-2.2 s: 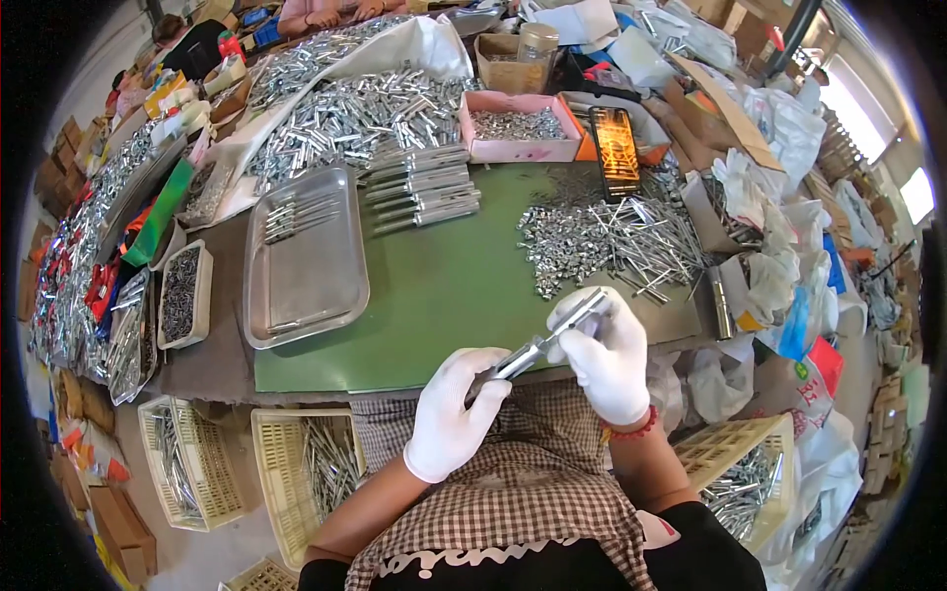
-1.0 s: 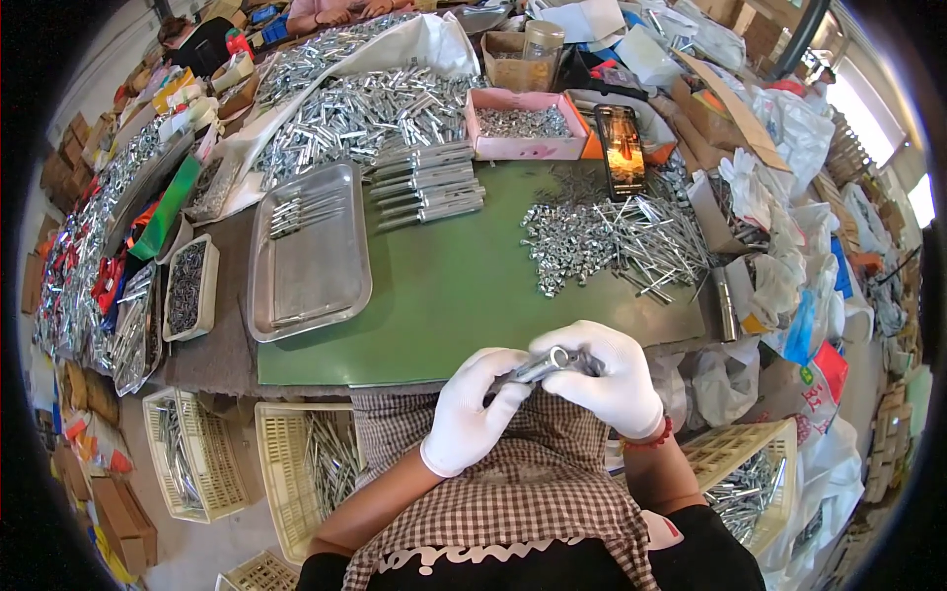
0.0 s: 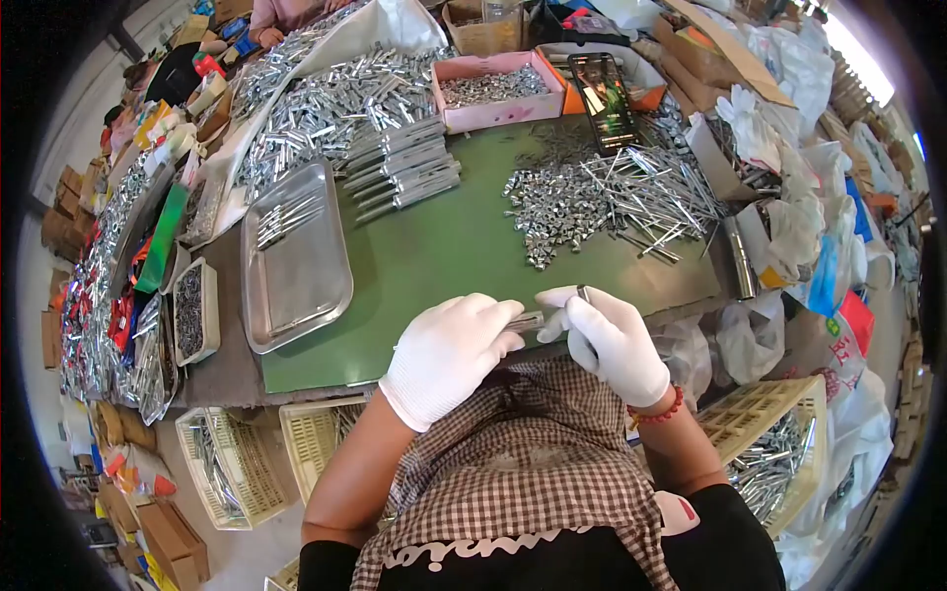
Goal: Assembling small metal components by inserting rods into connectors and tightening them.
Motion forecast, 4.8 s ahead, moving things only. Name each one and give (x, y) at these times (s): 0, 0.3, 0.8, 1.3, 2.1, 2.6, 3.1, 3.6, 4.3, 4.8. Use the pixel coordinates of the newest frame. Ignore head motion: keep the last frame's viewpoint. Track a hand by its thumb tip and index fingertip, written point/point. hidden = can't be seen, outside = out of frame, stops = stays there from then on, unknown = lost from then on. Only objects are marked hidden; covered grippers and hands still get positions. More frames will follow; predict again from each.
metal tube with inserted rod: (518, 322) (545, 326) (546, 318) (531, 324) (544, 325) (549, 317) stops
short metal tightening tool: (582, 295) (578, 300) (584, 300) (580, 310) (612, 266) (587, 208) (579, 209) (582, 301) (595, 259) (592, 308)
left hand: (517, 345)/(517, 312) (526, 348)/(528, 318) (532, 342)/(534, 311) (515, 336)/(539, 303) (520, 337)/(534, 322) stops
right hand: (575, 296)/(544, 304) (565, 308)/(547, 313) (571, 309)/(551, 308) (562, 318)/(566, 313) (598, 266)/(600, 263) (591, 214)/(594, 209) (579, 211)/(586, 207) (565, 304)/(567, 292) (585, 263)/(594, 260) (572, 309)/(574, 306)

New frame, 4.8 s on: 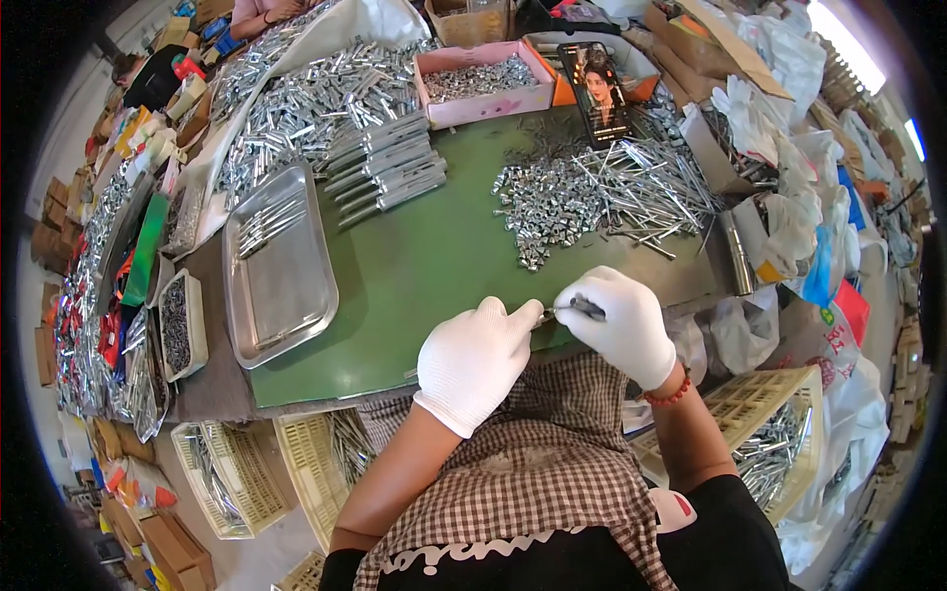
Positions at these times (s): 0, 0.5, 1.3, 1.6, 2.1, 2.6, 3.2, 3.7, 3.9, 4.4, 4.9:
metal tube with inserted rod: (540, 318) (541, 320) (542, 318) (537, 320) (537, 323) (430, 346) (403, 515) hidden hidden hidden hidden
short metal tightening tool: (586, 307) (574, 313) (564, 314) (581, 285) (576, 284) (591, 272) hidden hidden hidden hidden hidden
cream plastic basket of assembled rods: (320, 461) (320, 461) (320, 461) (320, 461) (320, 461) (320, 461) (320, 461) (320, 461) (320, 461) (327, 499) (349, 479)
left hand: (517, 331)/(527, 317) (518, 331)/(529, 317) (523, 335)/(535, 310) (525, 335)/(533, 309) (528, 336)/(525, 323) (428, 364)/(412, 349) (385, 510)/(386, 508) (397, 479)/(394, 472) (407, 478)/(408, 475) (403, 479)/(406, 475) (416, 477)/(405, 473)
right hand: (566, 310)/(567, 305) (561, 316)/(563, 313) (560, 317)/(569, 312) (561, 289)/(570, 289) (590, 249)/(562, 300) (602, 232)/(574, 261) (539, 244)/(545, 233) (532, 254)/(539, 240) (533, 256)/(540, 242) (533, 261)/(541, 246) (532, 266)/(538, 252)

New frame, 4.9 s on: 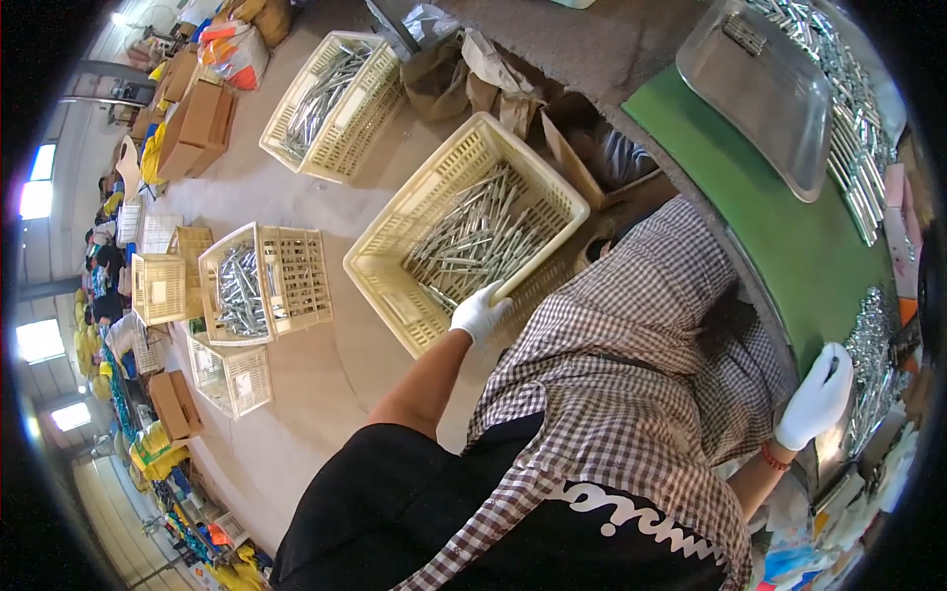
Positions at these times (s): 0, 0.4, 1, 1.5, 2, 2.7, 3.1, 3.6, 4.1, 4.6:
cream plastic basket of assembled rods: (466, 233) (475, 238) (467, 245) (475, 250) (465, 245) (470, 238) stops
left hand: (511, 300)/(500, 283) (412, 203)/(395, 186) (409, 195)/(404, 193) (409, 201)/(404, 199) (408, 204)/(400, 191) (478, 215)/(476, 210) (479, 225)/(473, 226) (500, 264)/(502, 259) (493, 260)/(497, 257) (425, 281)/(427, 279)
right hand: (831, 349)/(835, 345) (832, 350)/(836, 347) (829, 362)/(832, 360) (830, 360)/(833, 360) (832, 365)/(833, 364) (829, 411)/(830, 410) (835, 414)/(834, 412) (831, 392)/(831, 394) (829, 362)/(832, 360) (828, 351)/(832, 349)

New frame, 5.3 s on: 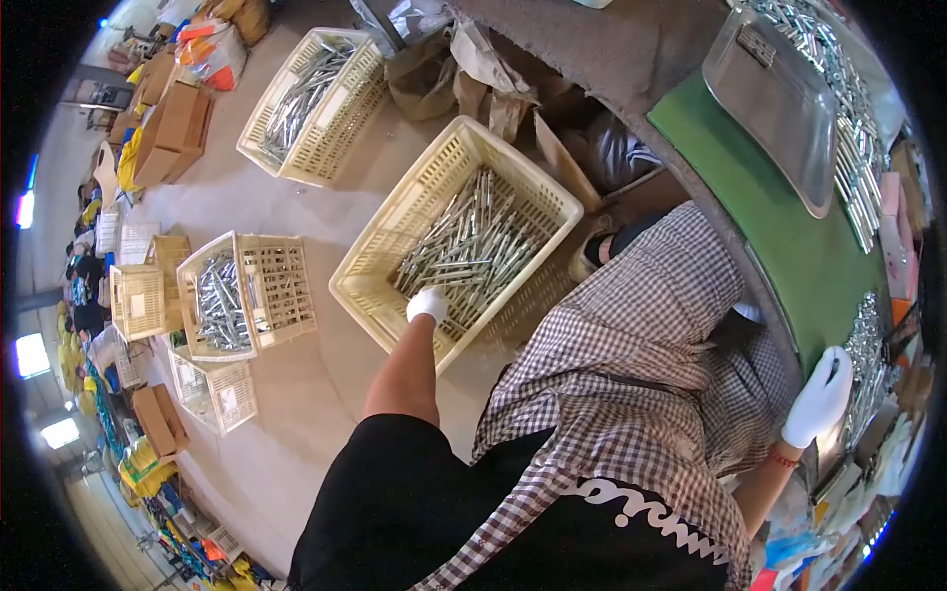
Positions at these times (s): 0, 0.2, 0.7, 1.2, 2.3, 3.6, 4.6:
left hand: (439, 297)/(440, 292) (450, 292)/(450, 276) (474, 292)/(465, 286) (427, 258)/(423, 240) (473, 303)/(463, 307) (512, 247)/(511, 245) (837, 229)/(845, 215)
right hand: (832, 352)/(836, 350) (836, 358)/(841, 355) (846, 375)/(848, 375) (849, 379)/(851, 377) (845, 369)/(848, 367) (824, 377)/(827, 378) (806, 357)/(810, 367)

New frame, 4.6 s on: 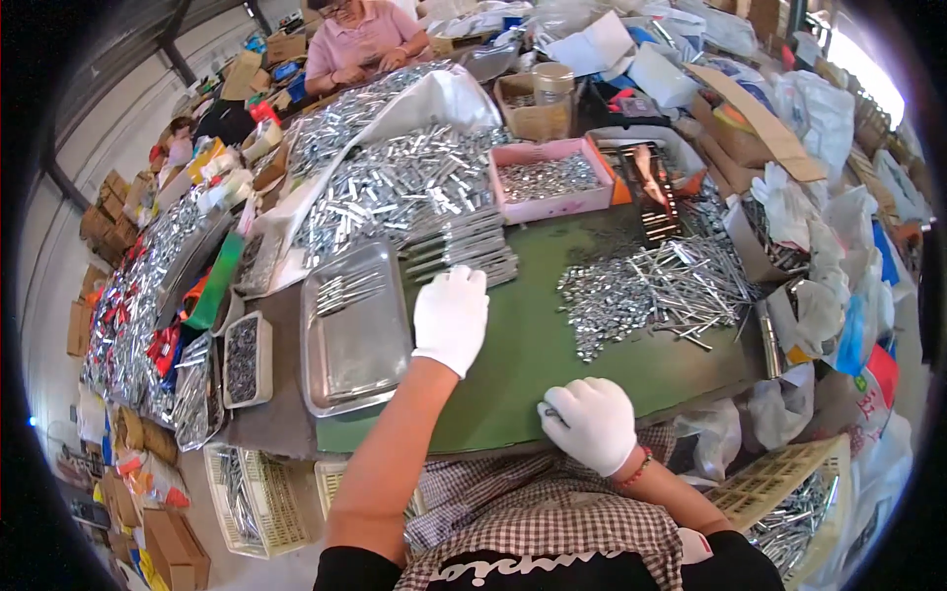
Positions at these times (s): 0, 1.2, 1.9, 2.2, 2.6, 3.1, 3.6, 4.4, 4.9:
short metal tightening tool: (552, 414) (618, 373) (627, 312) (630, 308) (629, 309) (597, 382) (628, 352) (588, 393) (620, 361)
left hand: (483, 301)/(477, 285) (564, 407)/(570, 368) (558, 395)/(567, 383) (560, 393)/(568, 380) (561, 393)/(571, 379) (562, 395)/(571, 379) (561, 400)/(566, 390) (561, 399)/(565, 388) (566, 404)/(572, 393)
right hand: (548, 409)/(559, 410) (604, 381)/(598, 389) (628, 318)/(632, 313) (629, 316)/(630, 307) (627, 317)/(629, 309) (588, 389)/(595, 380) (628, 350)/(627, 347) (592, 393)/(591, 385) (617, 364)/(619, 362)

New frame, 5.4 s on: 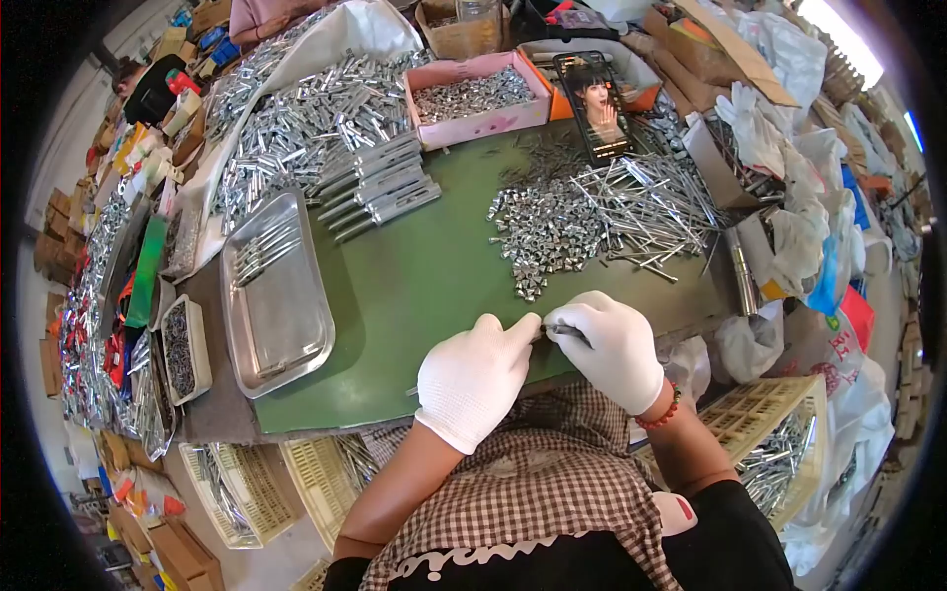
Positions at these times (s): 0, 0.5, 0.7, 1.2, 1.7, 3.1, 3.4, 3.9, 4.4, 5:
short metal tightening tool: (567, 331) (556, 332) (560, 328) (607, 276) (579, 300) hidden hidden (568, 295) (544, 320) (544, 320)
metal tube with inserted rod: (536, 335) (535, 337) (539, 335) (542, 327) (476, 364) hidden hidden hidden hidden hidden
left hand: (519, 347)/(527, 334) (518, 349)/(529, 327) (522, 351)/(532, 323) (523, 347)/(533, 323) (520, 348)/(520, 335) (406, 494)/(407, 494) (371, 461)/(372, 461) (298, 449)/(290, 439) (471, 378)/(477, 357) (445, 341)/(447, 322)
right hand: (560, 332)/(558, 326) (554, 334)/(564, 330) (554, 333)/(569, 324) (613, 247)/(579, 286) (586, 265)/(559, 310) (585, 245)/(572, 283) (589, 244)/(572, 271) (603, 294)/(591, 290) (686, 347)/(691, 333) (766, 460)/(762, 471)

